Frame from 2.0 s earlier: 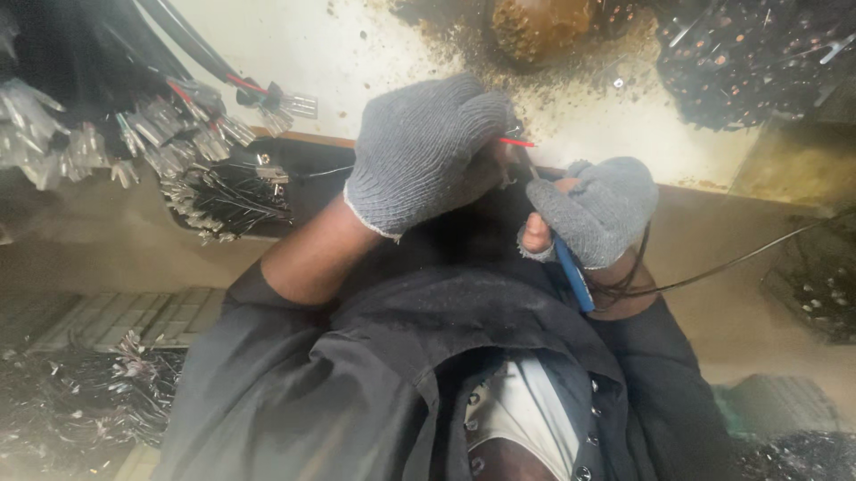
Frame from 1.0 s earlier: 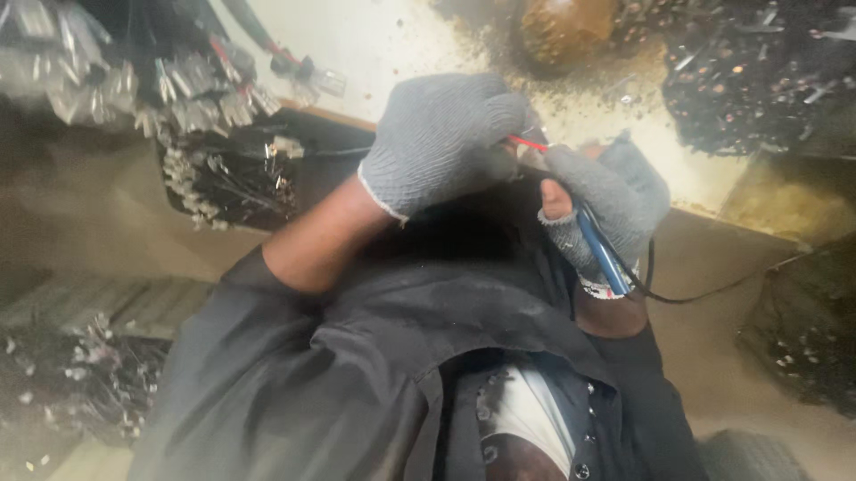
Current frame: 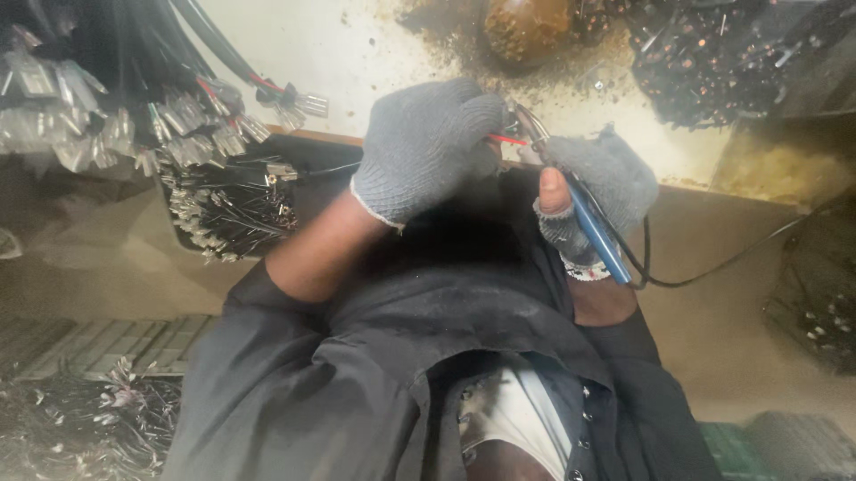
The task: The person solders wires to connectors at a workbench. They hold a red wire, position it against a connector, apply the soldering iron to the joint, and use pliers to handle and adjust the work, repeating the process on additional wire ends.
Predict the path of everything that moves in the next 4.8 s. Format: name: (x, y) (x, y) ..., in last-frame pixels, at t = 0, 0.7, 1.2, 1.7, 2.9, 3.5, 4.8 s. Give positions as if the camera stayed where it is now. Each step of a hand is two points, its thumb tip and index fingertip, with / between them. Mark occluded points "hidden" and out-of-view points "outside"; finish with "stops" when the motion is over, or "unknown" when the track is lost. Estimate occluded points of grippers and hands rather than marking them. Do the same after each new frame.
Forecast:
blue-handled soldering iron: (580, 207) (594, 211) (585, 148) (601, 169) (618, 185) (614, 156) (539, 171)
black cable with red and green wires: (496, 138) (499, 130) (498, 135) (510, 149) (460, 129) (457, 43) (472, 153)
small round black connector: (510, 126) (511, 120) (514, 127) (517, 133) hidden hidden (488, 141)
left hand: (487, 144)/(488, 125) (487, 133)/(492, 123) (497, 143)/(483, 125) (503, 160)/(501, 142) (476, 121)/(464, 120) (489, 43)/(468, 36) (478, 167)/(464, 155)
right hand: (542, 169)/(544, 160) (564, 169)/(570, 161) (509, 147)/(524, 129) (517, 155)/(532, 150) (538, 148)/(568, 136) (539, 131)/(549, 136) (488, 146)/(505, 130)

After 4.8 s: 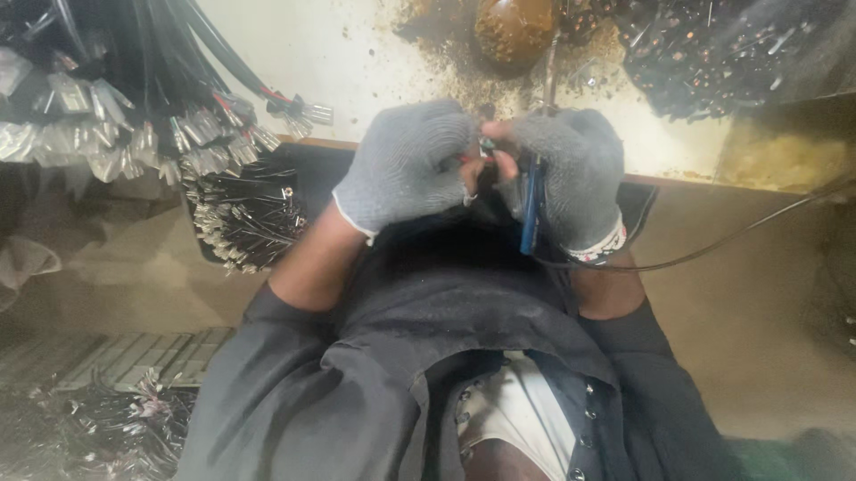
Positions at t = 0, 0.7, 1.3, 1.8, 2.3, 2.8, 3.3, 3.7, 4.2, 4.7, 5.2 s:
blue-handled soldering iron: (536, 171) (547, 170) (558, 231) (545, 249) (558, 240) (549, 246) (573, 226) (674, 91) (586, 159) (542, 142) (633, 165)
black cable with red and green wires: (471, 156) (487, 140) (491, 142) (492, 151) (493, 149) (493, 147) (493, 145) (493, 142) (492, 143) (494, 139) (489, 136)
small round black connector: (486, 144) (491, 135) (498, 140) (498, 150) (499, 146) (498, 142) (498, 139) (499, 137) (499, 139) (499, 136) (506, 131)
left hand: (478, 169)/(463, 158) (487, 145)/(471, 149) (485, 142)/(473, 142) (483, 151)/(480, 139) (482, 143)/(479, 138) (489, 154)/(479, 147) (481, 140)/(480, 139) (485, 138)/(478, 141) (485, 139)/(479, 138) (487, 138)/(479, 135) (483, 147)/(483, 137)
right hand: (486, 149)/(501, 132) (488, 154)/(508, 125) (514, 201)/(526, 181) (514, 199)/(522, 219) (512, 207)/(523, 188) (511, 211)/(521, 208) (527, 194)/(537, 171) (602, 67)/(654, 31) (538, 121)/(558, 109) (515, 173)/(507, 166) (531, 156)/(565, 127)

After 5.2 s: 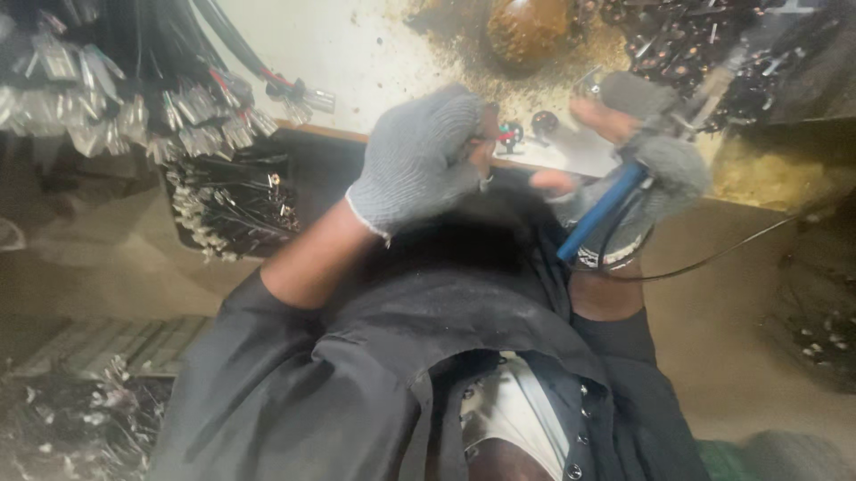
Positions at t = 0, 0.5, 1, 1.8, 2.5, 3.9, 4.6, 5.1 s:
blue-handled soldering iron: (633, 174) (627, 174) (569, 169) (563, 167) (653, 206) (612, 207) (609, 199) (613, 194)
black cable with red and green wires: (492, 136) (483, 156) hidden hidden hidden hidden hidden hidden
black cable with red and green wires: hidden hidden hidden outside (514, 171) (497, 178) (492, 167) (495, 171)
small round black connector: (510, 132) (550, 151) hidden hidden hidden hidden hidden hidden
small round black connector: (544, 123) (544, 123) (532, 123) (515, 124) (524, 123) stops
left hand: (485, 147)/(487, 137) (462, 176)/(469, 120) outside outside (422, 203)/(435, 185) (501, 191)/(493, 179) (499, 183)/(490, 171) (492, 160)/(492, 162)
right hand: (534, 159)/(568, 132) (529, 175)/(581, 137) (545, 121)/(545, 117) (518, 129)/(529, 118) (563, 170)/(581, 144) (528, 179)/(531, 168) (524, 183)/(533, 177) (524, 180)/(537, 178)

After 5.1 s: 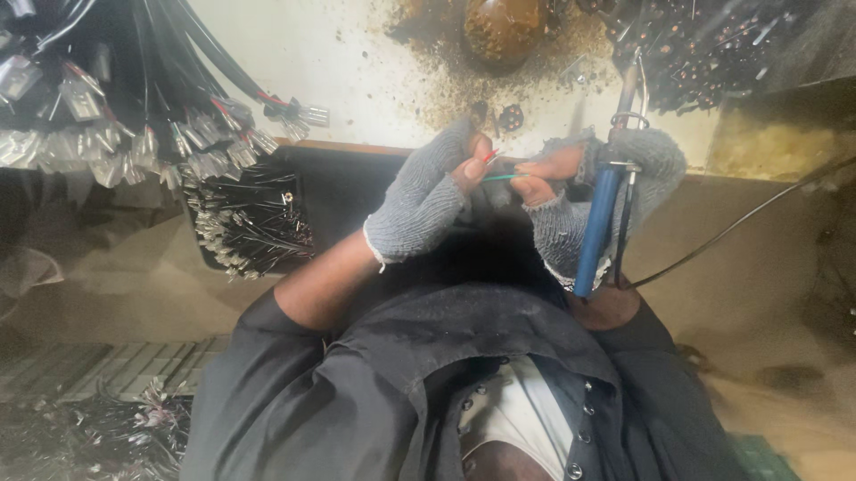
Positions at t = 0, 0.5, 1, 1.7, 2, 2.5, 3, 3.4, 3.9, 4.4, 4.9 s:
blue-handled soldering iron: (609, 180) (604, 206) (598, 174) (615, 155) (574, 152) (551, 159) (568, 188) (565, 226) (552, 238) (566, 230) (554, 244)
black cable with red and green wires: (488, 168) (498, 179) (478, 180) (456, 133) (451, 38) (450, 45) (483, 137) (488, 137) (495, 139) stops
left hand: (483, 157)/(484, 160) (488, 185)/(487, 176) (497, 188)/(490, 170) (472, 127)/(461, 122) (470, 58)/(457, 38) (463, 66)/(458, 57) (492, 141)/(478, 132) (491, 133)/(472, 133) (488, 149)/(480, 134) stops
right hand: (518, 174)/(531, 171) (511, 187)/(526, 180) (508, 187)/(524, 178) (529, 138)/(577, 115) (529, 128)/(534, 114) (507, 132)/(520, 114) (526, 197)/(547, 139) (522, 199)/(531, 182) (519, 195)/(527, 179) (526, 197)/(535, 178) (522, 193)/(532, 213)

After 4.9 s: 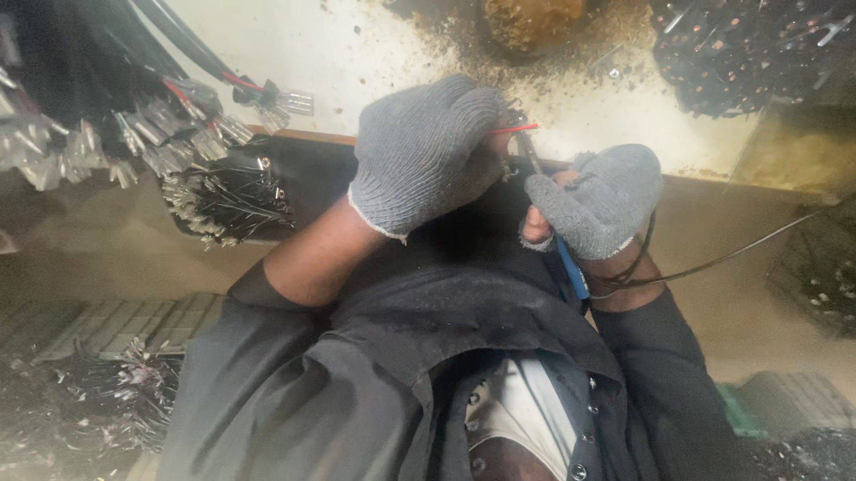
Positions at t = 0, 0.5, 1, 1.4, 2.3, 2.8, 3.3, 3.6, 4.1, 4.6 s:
blue-handled soldering iron: (562, 244) (589, 215) (572, 213) (576, 218) (612, 172) (648, 158) (626, 163) (625, 161) (621, 184) (554, 174)
black cable with red and green wires: (507, 131) (508, 127) (514, 121) (518, 123) (494, 148) (474, 60) (472, 23) (469, 22) (481, 168) (478, 151)
small round black connector: (515, 120) (514, 117) (519, 111) (516, 113) (518, 107) hidden hidden hidden (526, 141) (494, 150)
left hand: (501, 133)/(494, 123) (503, 127)/(492, 121) (497, 125)/(492, 121) (501, 123)/(491, 119) (506, 164)/(500, 149) (475, 75)/(458, 78) (492, 37)/(471, 23) (486, 38)/(471, 25) (504, 191)/(479, 181) (480, 156)/(466, 149)
right hand: (531, 187)/(540, 210) (547, 179)/(561, 162) (530, 180)/(542, 159) (538, 177)/(555, 153) (520, 159)/(538, 155) (556, 125)/(571, 127) (549, 118)/(557, 123) (554, 123)/(563, 123) (511, 175)/(553, 134) (490, 149)/(505, 126)

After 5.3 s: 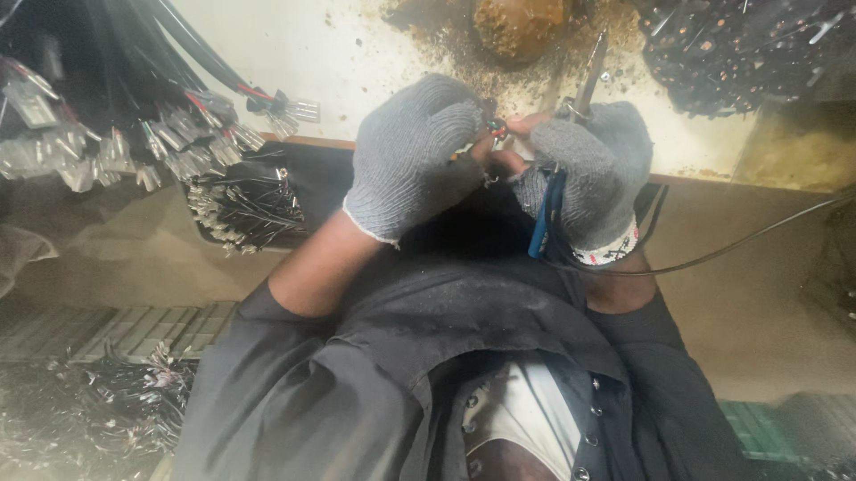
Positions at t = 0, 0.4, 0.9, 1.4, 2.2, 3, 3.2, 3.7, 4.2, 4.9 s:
blue-handled soldering iron: (558, 174) (565, 241) (552, 247) (560, 239) (567, 247) (569, 163) (568, 162) (660, 137) (626, 147) (640, 74)
black cable with red and green wires: (492, 135) (493, 131) (490, 129) (493, 133) (496, 135) (493, 141) (464, 140) hidden hidden hidden
left hand: (489, 134)/(476, 131) (487, 132)/(482, 123) (481, 152)/(483, 129) (487, 150)/(484, 128) (484, 146)/(488, 126) (498, 145)/(483, 138) (477, 161)/(463, 131) unknown
right hand: (490, 147)/(515, 123) (517, 230)/(535, 190) (521, 215)/(522, 206) (524, 192)/(532, 188) (527, 205)/(540, 193) (513, 137)/(509, 122) (514, 138)/(517, 124) (564, 111)/(633, 78) (548, 145)/(545, 121) (600, 37)/(631, 22)

